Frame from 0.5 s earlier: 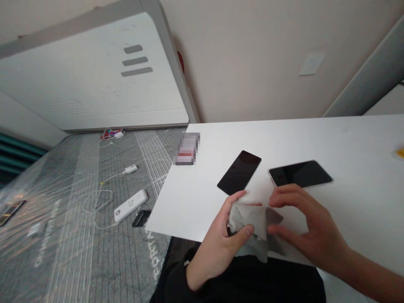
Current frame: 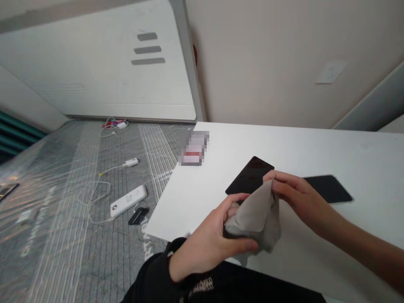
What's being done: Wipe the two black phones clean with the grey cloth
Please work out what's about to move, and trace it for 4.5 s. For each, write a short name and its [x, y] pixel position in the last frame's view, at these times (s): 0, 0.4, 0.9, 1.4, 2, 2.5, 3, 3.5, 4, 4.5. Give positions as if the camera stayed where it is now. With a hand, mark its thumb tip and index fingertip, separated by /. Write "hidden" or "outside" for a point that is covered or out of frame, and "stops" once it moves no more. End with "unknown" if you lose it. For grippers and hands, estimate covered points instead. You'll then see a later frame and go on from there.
grey cleaning cloth: [258, 217] [234, 152] [254, 190] [249, 194] [254, 187] [249, 193] [243, 203] [235, 209] stops
black phone with square corners: [249, 178] [249, 178] [249, 178] [261, 162] [246, 193] [250, 197] [262, 178] [258, 181] stops
left hand: [261, 243]/[252, 199] [222, 138]/[224, 166] [251, 206]/[255, 194] [260, 194]/[267, 173] [266, 191]/[269, 171] [259, 202]/[266, 177] [253, 208]/[263, 180] [248, 212]/[258, 185] [251, 214]/[257, 186] [245, 219]/[253, 191]
right hand: [265, 183]/[265, 191] [249, 134]/[245, 141] [298, 185]/[279, 177] [264, 180]/[243, 154] [261, 176]/[242, 152] [260, 182]/[241, 156] [259, 188]/[240, 161] [260, 191]/[239, 160] [259, 193]/[238, 161] [260, 195]/[238, 160]

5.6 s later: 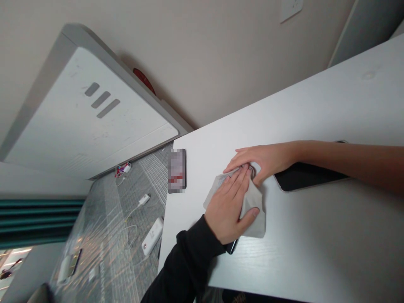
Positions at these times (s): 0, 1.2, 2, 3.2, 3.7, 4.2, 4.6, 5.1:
grey cleaning cloth: [240, 202] [246, 198] [236, 216] [246, 208] [234, 202] [246, 211] [243, 216] [238, 204]
left hand: [259, 210]/[251, 173] [254, 210]/[246, 171] [229, 260]/[239, 231] [258, 216]/[254, 182] [246, 222]/[244, 192] [257, 223]/[255, 187] [256, 228]/[252, 190] [254, 227]/[246, 192]
right hand: [250, 186]/[223, 175] [257, 160]/[245, 159] [261, 197]/[232, 176] [258, 191]/[229, 181] [261, 207]/[227, 183] [261, 193]/[229, 181] [259, 195]/[229, 183] [262, 203]/[227, 184]

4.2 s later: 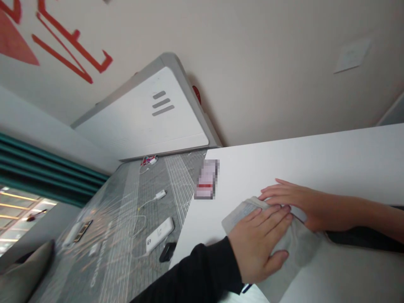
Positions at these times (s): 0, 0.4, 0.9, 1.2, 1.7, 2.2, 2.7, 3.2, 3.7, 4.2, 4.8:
grey cleaning cloth: [276, 244] [271, 248] [264, 234] [263, 254] [273, 241] [274, 243] [274, 243] [272, 257] [277, 253] [273, 272] [280, 255]
black phone with square corners: hidden hidden hidden [280, 221] hidden hidden hidden hidden hidden [283, 234] hidden
left hand: [288, 263]/[290, 221] [285, 268]/[285, 223] [278, 267]/[277, 224] [280, 274]/[280, 228] [288, 262]/[289, 219] [291, 265]/[292, 222] [293, 269]/[290, 225] [293, 275]/[290, 228] [304, 276]/[295, 227] [295, 301]/[288, 244] [311, 298]/[295, 231]
right hand: [293, 230]/[259, 206] [291, 232]/[259, 207] [294, 242]/[257, 208] [291, 235]/[259, 209] [296, 227]/[261, 204] [297, 230]/[261, 203] [298, 230]/[263, 204] [298, 237]/[264, 211] [296, 231]/[266, 214] [294, 238]/[263, 213] [292, 233]/[263, 214]

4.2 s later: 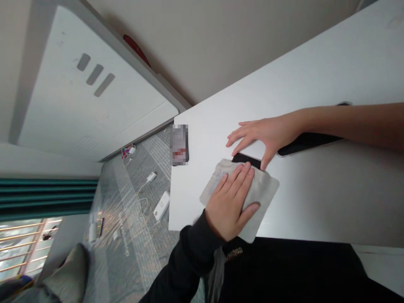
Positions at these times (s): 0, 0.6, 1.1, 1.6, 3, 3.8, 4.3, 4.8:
grey cleaning cloth: [242, 197] [246, 184] [244, 183] [240, 191] [244, 184] [243, 181] [246, 184] [247, 183]
left hand: [259, 208]/[252, 174] [268, 202]/[257, 162] [255, 195]/[257, 162] [253, 201]/[252, 166] [260, 197]/[258, 163] [257, 185]/[255, 153] [261, 188]/[257, 155] [265, 194]/[261, 161]

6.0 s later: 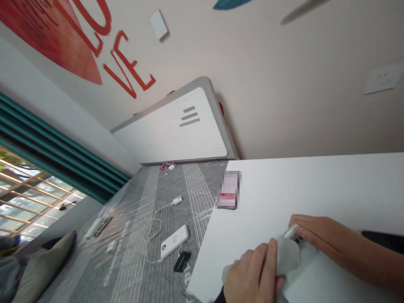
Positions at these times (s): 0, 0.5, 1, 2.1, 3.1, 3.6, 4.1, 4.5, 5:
grey cleaning cloth: [278, 261] [276, 250] [290, 274] [292, 244] [354, 225] [383, 290] outside outside outside
black phone with square corners: [292, 237] hidden hidden [339, 240] [325, 192] stops
black phone with rounded light rim: [385, 242] [385, 242] [385, 242] [385, 242] [385, 242] [385, 242] outside outside outside
left hand: [284, 279]/[274, 243] [316, 260]/[307, 230] [321, 295]/[307, 234] [272, 245]/[284, 233] [335, 230]/[346, 212] outside/[374, 228] outside/[367, 231] outside/[361, 223] [385, 296]/[360, 217]

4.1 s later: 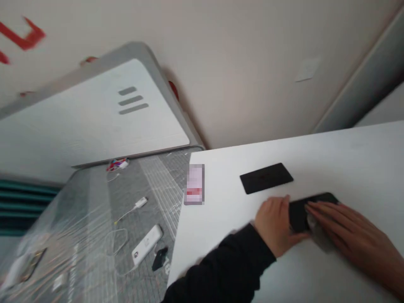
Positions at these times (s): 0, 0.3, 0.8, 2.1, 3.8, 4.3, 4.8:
grey cleaning cloth: [321, 231] [331, 224] [323, 229] [365, 224] [366, 205] [335, 221] [329, 214]
black phone with square corners: [266, 178] [266, 178] [266, 178] [255, 180] [231, 192] stops
black phone with rounded light rim: [309, 212] [308, 211] [319, 210] [274, 207] hidden [263, 208] [263, 208]
left hand: [315, 240]/[291, 197] [303, 239]/[288, 194] [297, 233]/[288, 192] [263, 214]/[265, 192] [355, 217]/[348, 203] [326, 237]/[321, 208] [309, 226]/[318, 202]
right hand: [333, 228]/[314, 210] [329, 224]/[309, 207] [320, 232]/[307, 210] [386, 206]/[367, 216] unknown

